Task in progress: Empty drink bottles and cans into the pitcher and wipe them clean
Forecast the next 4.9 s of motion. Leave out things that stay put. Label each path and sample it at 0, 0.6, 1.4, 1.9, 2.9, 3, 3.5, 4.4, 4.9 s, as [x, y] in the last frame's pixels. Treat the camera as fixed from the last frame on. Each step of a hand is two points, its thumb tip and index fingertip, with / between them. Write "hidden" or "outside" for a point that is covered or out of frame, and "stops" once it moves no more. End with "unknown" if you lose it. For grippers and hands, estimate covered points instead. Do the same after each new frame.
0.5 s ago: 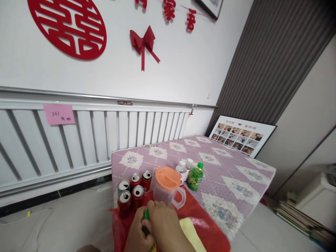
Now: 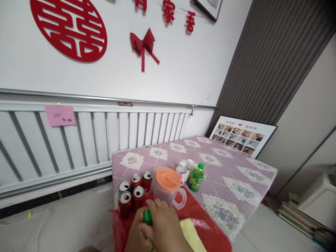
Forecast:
right hand: [145, 225]/[146, 207] [147, 218]/[150, 212] [147, 217]/[150, 215] [150, 222]/[145, 209] [149, 224]/[148, 211] [148, 226]/[147, 206] [149, 225]/[148, 212] [151, 226]/[150, 208] [151, 222]/[147, 211]

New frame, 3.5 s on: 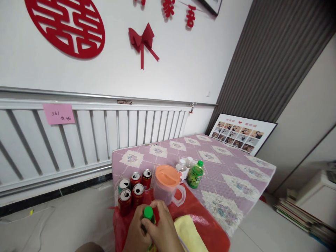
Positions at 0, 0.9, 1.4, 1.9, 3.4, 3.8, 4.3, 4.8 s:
green-capped tea bottle: [149, 219] [148, 219] [148, 219] [148, 220] [148, 226] [146, 227] [149, 227] [152, 230]
left hand: [151, 224]/[152, 212] [151, 223]/[152, 211] [150, 221]/[151, 209] [150, 220]/[152, 208] [151, 228]/[149, 210] [151, 229]/[147, 208] [154, 229]/[150, 209] [156, 236]/[153, 209]
right hand: [149, 222]/[148, 208] [151, 222]/[150, 205] [151, 219]/[147, 208] [150, 219]/[145, 205] outside/[183, 222] [187, 244]/[183, 223] [187, 244]/[183, 222] [194, 242]/[189, 224]

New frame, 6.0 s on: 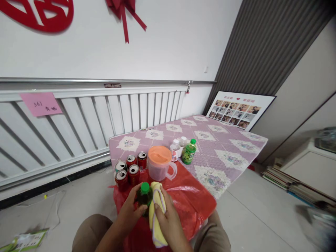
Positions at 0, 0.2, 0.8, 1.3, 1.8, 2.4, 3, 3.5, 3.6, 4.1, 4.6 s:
yellow cloth: [157, 212] [152, 205] [157, 212] [154, 216] [151, 209] [156, 220] [151, 209] [155, 217] [154, 214] stops

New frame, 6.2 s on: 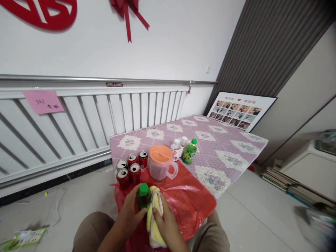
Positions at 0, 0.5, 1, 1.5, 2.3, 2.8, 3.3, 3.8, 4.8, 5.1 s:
yellow cloth: [155, 215] [149, 207] [158, 214] [150, 208] [143, 194] [157, 207] [156, 205] [155, 217] [155, 212] [151, 208]
left hand: [143, 209]/[140, 186] [146, 203]/[142, 187] [141, 209]/[142, 185] [147, 206]/[143, 187] [146, 206]/[144, 188] [146, 208]/[143, 187] [144, 206]/[142, 188] [144, 206]/[139, 184] [142, 206]/[138, 184] [145, 201]/[140, 182]
right hand: [156, 209]/[157, 192] [150, 210]/[152, 191] [163, 214]/[159, 197] [156, 226]/[150, 206] [152, 202]/[139, 191] [159, 201]/[153, 183] [158, 202]/[158, 183] [157, 209]/[156, 192] [156, 204]/[157, 189] [153, 202]/[156, 182]

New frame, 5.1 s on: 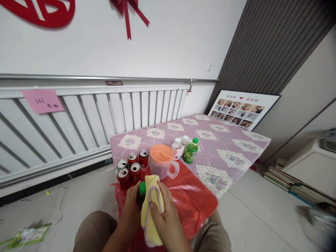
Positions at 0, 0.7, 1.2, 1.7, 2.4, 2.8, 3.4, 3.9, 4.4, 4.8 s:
green-capped tea bottle: [141, 196] [141, 196] [143, 200] [140, 196] [141, 197] [144, 197] [141, 191] [143, 187] [144, 199] [143, 196]
yellow cloth: [152, 208] [154, 209] [155, 214] [151, 209] [153, 209] [156, 214] [149, 206] [147, 207] [162, 218] [154, 210]
left hand: [146, 201]/[141, 182] [144, 202]/[140, 184] [141, 208]/[141, 183] [145, 202]/[139, 182] [145, 203]/[141, 185] [145, 206]/[140, 185] [147, 207]/[143, 183] [145, 203]/[144, 184] [141, 207]/[141, 182] [143, 205]/[141, 183]
right hand: [154, 202]/[157, 182] [157, 202]/[159, 183] [156, 207]/[157, 189] [153, 205]/[156, 183] [155, 204]/[158, 183] [157, 208]/[158, 190] [158, 225]/[146, 203] [157, 228]/[146, 203] [164, 221]/[165, 199] [156, 206]/[159, 188]

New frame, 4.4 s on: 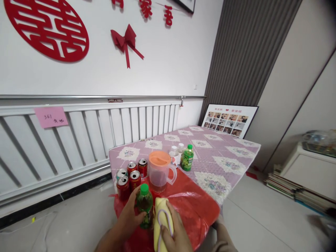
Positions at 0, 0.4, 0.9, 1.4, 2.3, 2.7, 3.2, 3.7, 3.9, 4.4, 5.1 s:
green-capped tea bottle: [144, 204] [143, 200] [143, 202] [144, 202] [144, 201] [142, 199] [141, 201] [139, 198] stops
yellow cloth: [163, 222] [154, 214] [158, 205] [157, 210] [155, 210] [155, 215] [153, 219] [149, 212] [153, 218] [154, 212] [151, 217]
left hand: [141, 213]/[141, 187] [143, 210]/[141, 188] [146, 210]/[142, 189] [143, 212]/[139, 190] [142, 208]/[139, 183] [144, 206]/[140, 186] [141, 207]/[139, 186] [144, 205]/[138, 186] [143, 206]/[137, 187] stops
right hand: [165, 226]/[165, 202] [156, 210]/[158, 192] [158, 198]/[160, 179] [158, 212]/[154, 192] [156, 212]/[156, 195] [155, 207]/[159, 190] [153, 211]/[156, 194] [151, 206]/[153, 187] [153, 211]/[155, 192] [155, 207]/[156, 188] [153, 212]/[154, 192]

